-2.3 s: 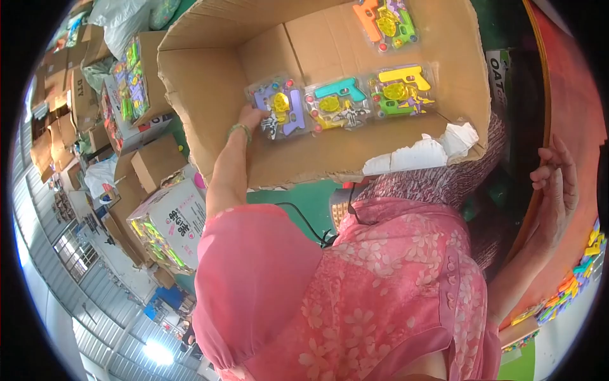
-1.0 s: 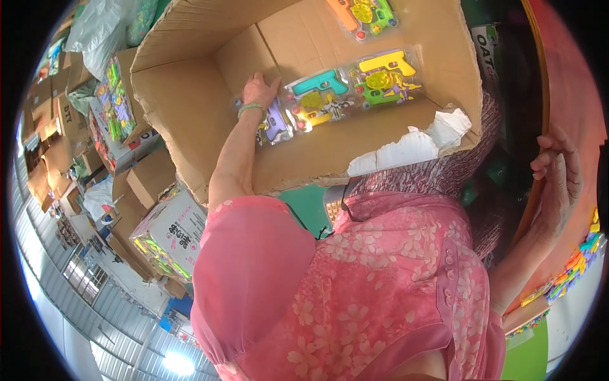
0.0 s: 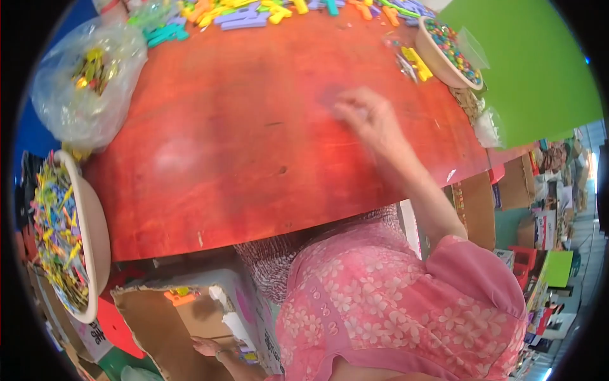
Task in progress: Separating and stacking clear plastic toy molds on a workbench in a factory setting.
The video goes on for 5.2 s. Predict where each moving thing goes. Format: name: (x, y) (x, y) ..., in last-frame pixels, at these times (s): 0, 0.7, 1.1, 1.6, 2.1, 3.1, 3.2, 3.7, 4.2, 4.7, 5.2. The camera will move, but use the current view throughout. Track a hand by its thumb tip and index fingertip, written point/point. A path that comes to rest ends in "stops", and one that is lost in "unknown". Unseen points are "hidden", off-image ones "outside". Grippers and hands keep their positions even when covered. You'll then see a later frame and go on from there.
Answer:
yellow toy gun blister pack: (409, 59) (328, 82) (211, 225) (200, 264) (177, 342) (239, 321) (239, 320) (245, 315) (246, 316) (247, 315) (234, 321)
left hand: (191, 334)/(190, 337) (220, 256)/(209, 251) (252, 227)/(240, 227) (235, 239)/(229, 234) (193, 315)/(192, 310) (236, 326)/(236, 321) (236, 325)/(236, 321) (243, 323)/(239, 318) (242, 323)/(222, 315) (245, 316)/(223, 312) (193, 305)/(183, 297)
right hand: (341, 113)/(340, 103) (351, 103)/(348, 80) (269, 201)/(239, 175) (251, 256)/(214, 235) (170, 258)/(147, 244) (207, 237)/(194, 232) (206, 236)/(194, 232) (207, 239)/(196, 234) (211, 254)/(199, 243) (212, 269)/(206, 253) (202, 269)/(202, 256)

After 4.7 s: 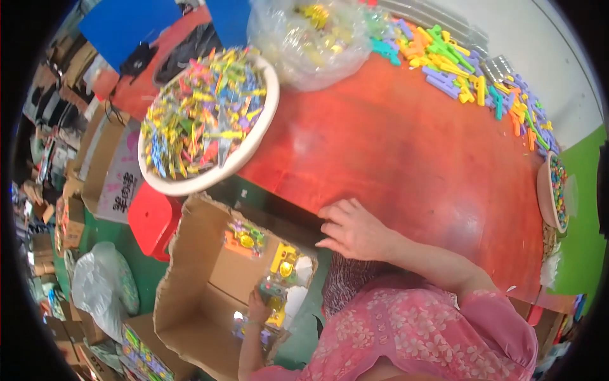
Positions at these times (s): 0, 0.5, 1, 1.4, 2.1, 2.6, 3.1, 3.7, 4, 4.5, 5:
stack of clear plastic molds: hidden (368, 21) (368, 21) (368, 21) (368, 21) (368, 21) (369, 20) (396, 17) (436, 96) (470, 143) (471, 180)
left hand: (270, 302)/(255, 286) (250, 263)/(247, 250) (336, 137)/(337, 130) (366, 95)/(368, 95) (388, 101)/(388, 106) (385, 105)/(384, 109) (394, 106)/(392, 108) (395, 88)/(399, 94) (396, 85)/(427, 87) (432, 136)/(457, 138) (444, 216)/(453, 184)
right hand: (325, 246)/(329, 231) (319, 241)/(324, 231) (345, 170)/(340, 189) (388, 116)/(380, 141) (489, 78)/(497, 70) (495, 90)/(497, 88) (383, 46)/(386, 37) (412, 29)/(406, 22) (448, 143)/(440, 129) (464, 196)/(471, 186) (460, 232)/(464, 225)

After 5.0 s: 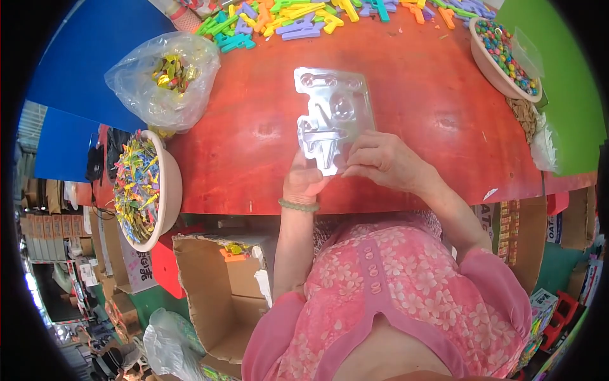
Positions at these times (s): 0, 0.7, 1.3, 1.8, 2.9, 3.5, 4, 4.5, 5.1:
stack of clear plastic molds: (333, 116) (346, 117) (296, 130) (305, 134) (307, 129) (307, 129) (307, 129) (308, 136) (313, 136)
clear plastic mold: hidden hidden (412, 98) (411, 103) (384, 139) (388, 148) (383, 122) (446, 64) (442, 58)
left hand: (316, 170)/(328, 128) (355, 152)/(344, 128) (293, 159)/(288, 138) (287, 165)/(328, 169) (364, 170)/(363, 160) (360, 154)/(356, 145) (356, 129)/(346, 114) (288, 152)/(264, 142) (301, 143)/(286, 135)
right hand: (350, 173)/(354, 164) (368, 145)/(367, 141) (447, 109)/(444, 103) (438, 136)/(438, 127) (411, 139)/(411, 136) (415, 148)/(423, 137) (389, 185)/(385, 167) (437, 86)/(440, 79) (404, 102)/(405, 91)

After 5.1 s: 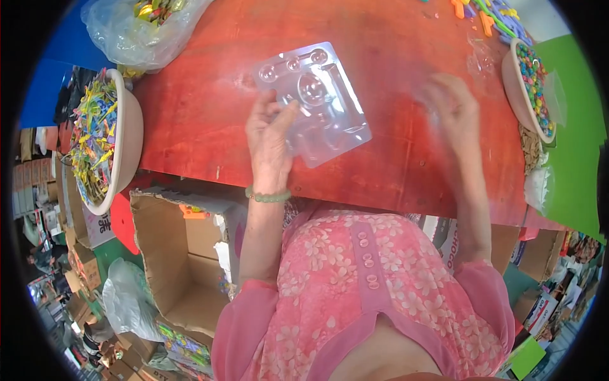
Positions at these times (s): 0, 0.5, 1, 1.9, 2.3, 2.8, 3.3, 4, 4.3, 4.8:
stack of clear plastic molds: (313, 103) (315, 116) (318, 127) (311, 135) (333, 140) (338, 137) (338, 145) (347, 151) (349, 148) (329, 139)
left hand: (293, 106)/(276, 91) (290, 111)/(297, 103) (297, 136)/(306, 104) (312, 182)/(306, 108) (322, 182)/(324, 112) (329, 174)/(324, 115) (330, 174)/(319, 121) (335, 170)/(340, 147) (334, 145)/(335, 143) (299, 139)/(300, 140)
right hand: (427, 93)/(431, 82) (331, 183)/(328, 168) (331, 181)/(324, 174) (331, 182)/(326, 180) (339, 187)/(339, 183) (336, 194)/(337, 183) (337, 196)/(333, 191) (389, 164)/(396, 158) (360, 185)/(363, 172) (511, 159)/(508, 150)

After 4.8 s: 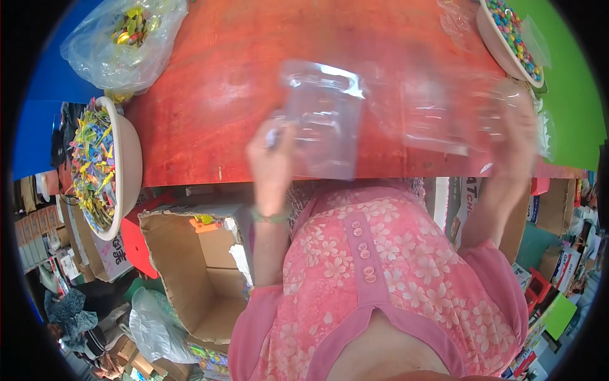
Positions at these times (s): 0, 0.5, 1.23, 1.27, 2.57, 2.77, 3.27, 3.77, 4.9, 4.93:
stack of clear plastic molds: (319, 119) (269, 102) (269, 102) (269, 102) (271, 93) (264, 106) (266, 109) (274, 108) (267, 123) (267, 124)
clear plastic mold: (436, 110) (408, 103) (381, 112) (383, 108) (412, 6) stops
left hand: (291, 126)/(292, 127) (227, 117)/(195, 111) (331, 123)/(340, 122) (330, 123)/(340, 121) (277, 112)/(272, 103) (265, 121)/(264, 112) (249, 136)/(270, 107) (255, 150)/(288, 113) (319, 191)/(280, 120) (318, 193)/(279, 120)
right hand: (500, 98)/(495, 91) (479, 96)/(474, 95) (454, 87)/(447, 87) (454, 87)/(448, 86) (317, 150)/(301, 126) (318, 162)/(302, 145) (311, 173)/(299, 162) (308, 183)/(296, 174) (298, 173)/(297, 166) (299, 173)/(297, 168)

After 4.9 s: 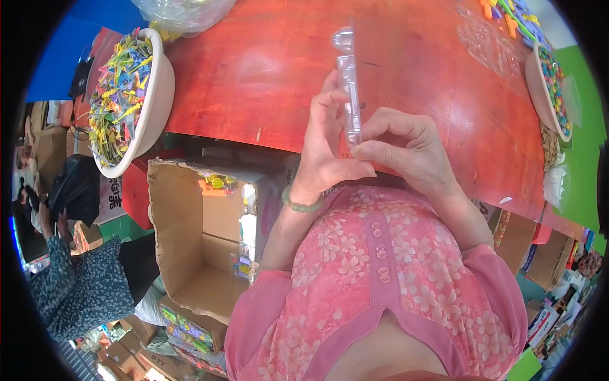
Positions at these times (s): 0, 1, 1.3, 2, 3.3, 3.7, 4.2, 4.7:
stack of clear plastic molds: (349, 90) (382, 72) (385, 74) (387, 62) (434, 155) (404, 110) (318, 88) (315, 84)
clear plastic mold: hidden hidden hidden hidden (506, 193) (457, 158) (479, 67) (415, 29)
left hand: (372, 175)/(348, 95) (356, 129)/(359, 104) (349, 116)/(354, 102) (357, 100)/(348, 110) (371, 155)/(365, 154) (366, 147)/(369, 117) (288, 105)/(290, 88) (278, 106)/(278, 92)
right hand: (362, 150)/(359, 144) (370, 140)/(370, 135) (376, 135)/(378, 129) (375, 140)/(381, 120) (548, 215)/(544, 202) (472, 194)/(471, 180) (499, 101)/(499, 92) (389, 49)/(394, 36)

